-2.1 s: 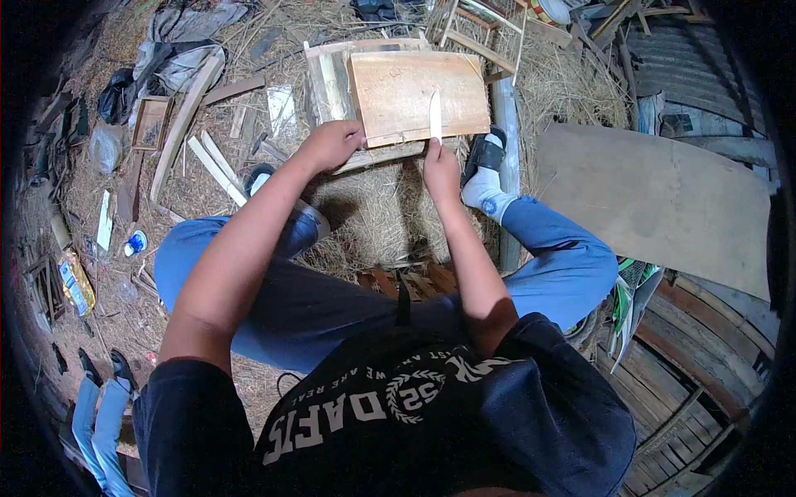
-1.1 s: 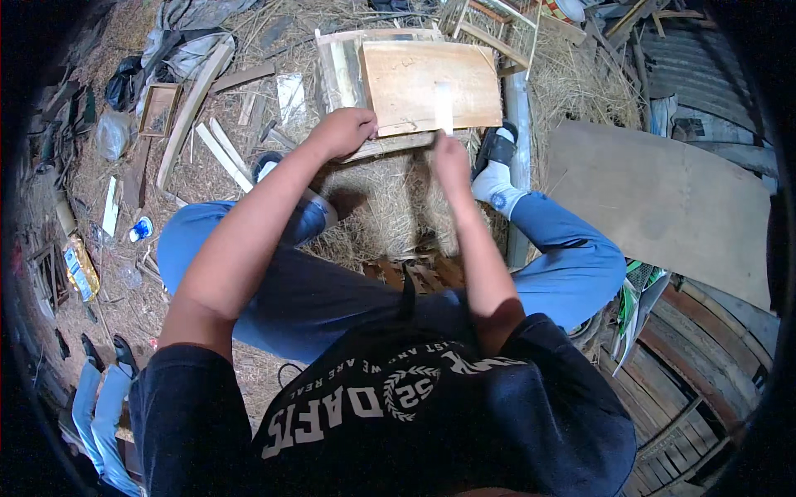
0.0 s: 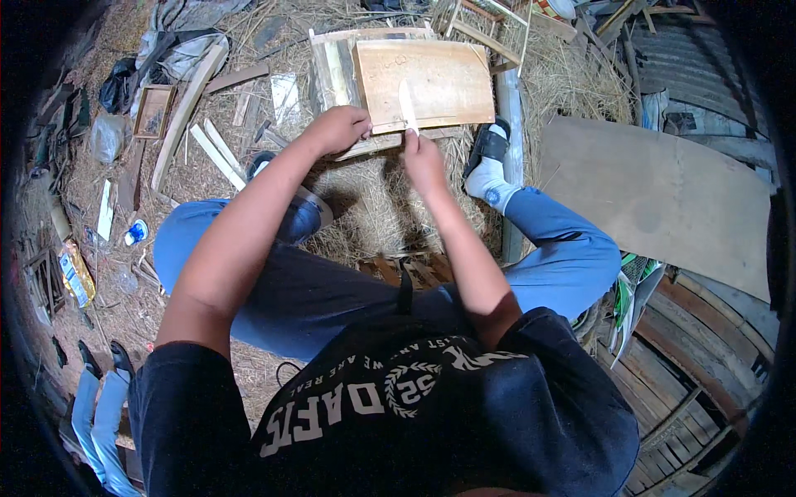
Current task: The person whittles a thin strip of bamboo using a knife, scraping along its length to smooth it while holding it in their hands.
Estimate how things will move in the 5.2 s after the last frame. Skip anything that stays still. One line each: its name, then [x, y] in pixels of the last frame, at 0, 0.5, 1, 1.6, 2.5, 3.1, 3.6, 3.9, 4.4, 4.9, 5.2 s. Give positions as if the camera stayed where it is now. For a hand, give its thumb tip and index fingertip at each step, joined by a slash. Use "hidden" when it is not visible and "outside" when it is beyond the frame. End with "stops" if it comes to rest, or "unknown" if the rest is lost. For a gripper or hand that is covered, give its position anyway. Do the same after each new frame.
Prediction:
steel knife with dark handle: [408, 113] [452, 112] [412, 110] [406, 111] [407, 117] [457, 113] [445, 106] [452, 109] [410, 112] [403, 114] [401, 116]
right hand: [415, 130]/[411, 144] [441, 129]/[437, 140] [418, 129]/[416, 140] [418, 129]/[414, 142] [422, 131]/[419, 145] [460, 128]/[454, 141] [455, 125]/[450, 135] [458, 127]/[455, 138] [422, 131]/[422, 146] [413, 132]/[415, 153] [414, 131]/[418, 151]

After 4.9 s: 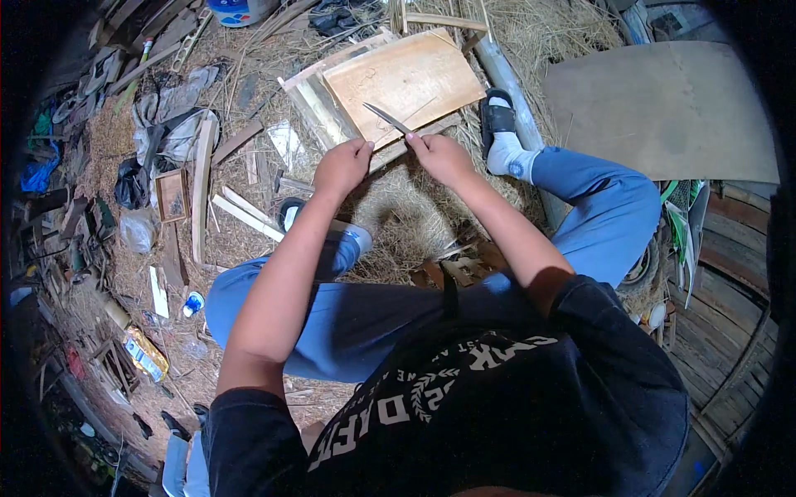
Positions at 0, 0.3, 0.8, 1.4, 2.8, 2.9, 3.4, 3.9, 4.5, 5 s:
steel knife with dark handle: [394, 122] [394, 125] [400, 117] [394, 123] [412, 117] [437, 97] [410, 116] [408, 116] [434, 99] [397, 122]
right hand: [409, 136]/[422, 154] [410, 134]/[424, 151] [414, 132]/[428, 149] [424, 123]/[435, 139] [434, 126]/[445, 142] [443, 117]/[452, 136] [432, 125]/[443, 142] [435, 121]/[444, 138] [451, 110]/[459, 126] [416, 136]/[431, 152]

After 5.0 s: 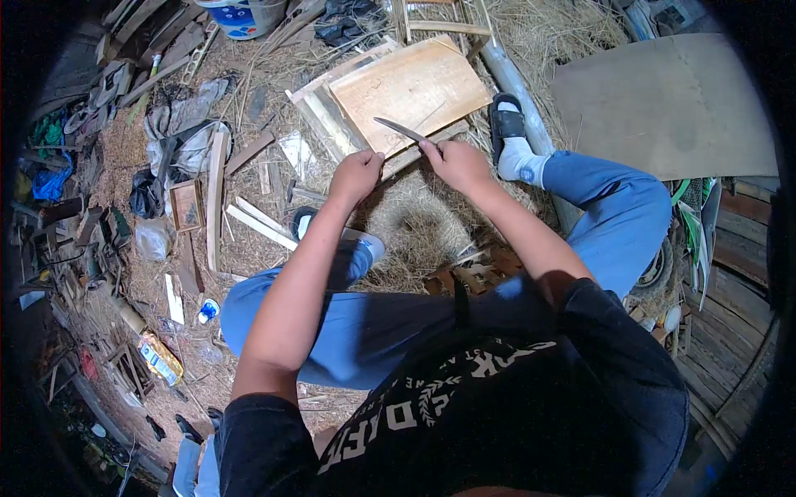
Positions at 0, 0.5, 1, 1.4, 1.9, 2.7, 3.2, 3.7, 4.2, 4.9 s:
steel knife with dark handle: [405, 132] [438, 110] [415, 133] [472, 99] [451, 103] [435, 117] [440, 115] [411, 133] [444, 115] [445, 114]
right hand: [424, 145]/[441, 160] [449, 125]/[459, 142] [446, 131]/[461, 147] [480, 114]/[481, 132] [462, 115]/[465, 122] [439, 130]/[444, 141] [442, 133]/[446, 144] [421, 148]/[426, 157] [440, 132]/[443, 143] [451, 126]/[454, 137]

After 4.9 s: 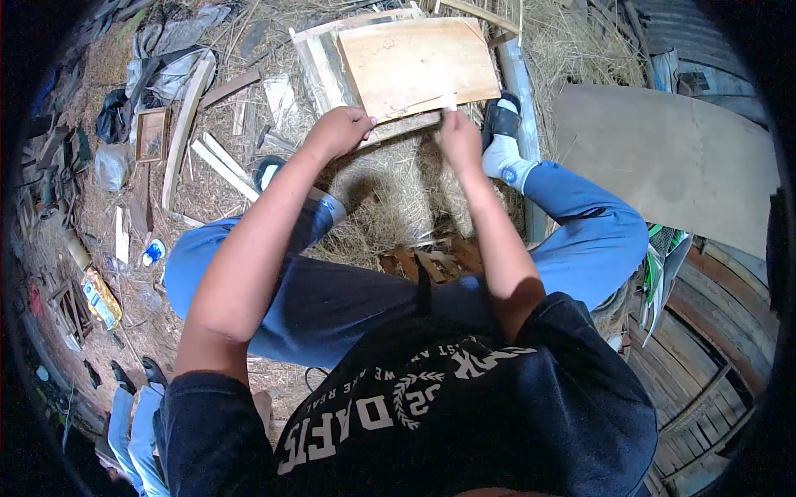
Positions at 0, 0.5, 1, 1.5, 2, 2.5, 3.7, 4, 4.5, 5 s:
steel knife with dark handle: [446, 94] [454, 87] [452, 90] [383, 118] [423, 101] [455, 91] [396, 110] [436, 98] [388, 113] [409, 105]
right hand: [450, 108]/[448, 120] [457, 103]/[456, 115] [452, 107]/[451, 119] [394, 133]/[394, 144] [427, 116]/[426, 128] [459, 105]/[457, 119] [408, 124]/[409, 134] [428, 116]/[427, 126] [400, 128]/[402, 140] [415, 121]/[415, 131]

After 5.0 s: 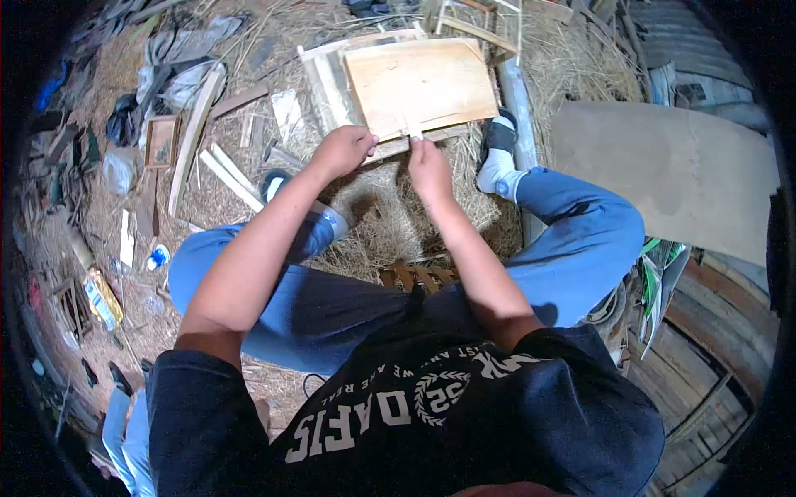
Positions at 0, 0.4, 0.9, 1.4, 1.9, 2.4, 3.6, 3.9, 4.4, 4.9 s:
steel knife with dark handle: [412, 123] [464, 117] [437, 118] [477, 112] [513, 103] [423, 97] [398, 121] [400, 117] [383, 134] [392, 128]
thin bamboo strip: [412, 127] [423, 122] [339, 37] [376, 81] [423, 118] [419, 109] stops
left hand: [376, 137]/[367, 150] [381, 129]/[374, 142] [370, 72]/[376, 73] [328, 55]/[339, 56] [353, 119]/[351, 125] [372, 130]/[360, 132] [376, 131]/[364, 145] stops
right hand: [417, 138]/[418, 148] [455, 128]/[444, 143] [425, 127]/[423, 141] [459, 122]/[462, 129] [495, 104]/[492, 111] [436, 125]/[435, 103] [422, 150]/[412, 127] [417, 152]/[407, 128] [420, 150]/[413, 132] [425, 149]/[417, 131]

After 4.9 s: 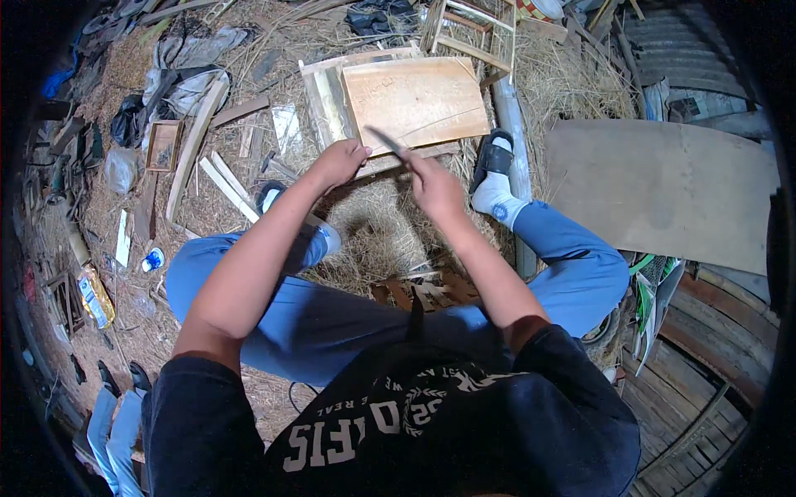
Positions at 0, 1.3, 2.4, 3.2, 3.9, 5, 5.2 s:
steel knife with dark handle: [391, 144] [388, 141] [456, 127] [390, 139] [403, 138] [381, 149] [466, 120]
right hand: [421, 166]/[414, 148] [415, 169]/[407, 151] [463, 150]/[462, 138] [415, 165]/[410, 150] [426, 163]/[420, 151] [411, 168]/[403, 153] [475, 144]/[474, 134]

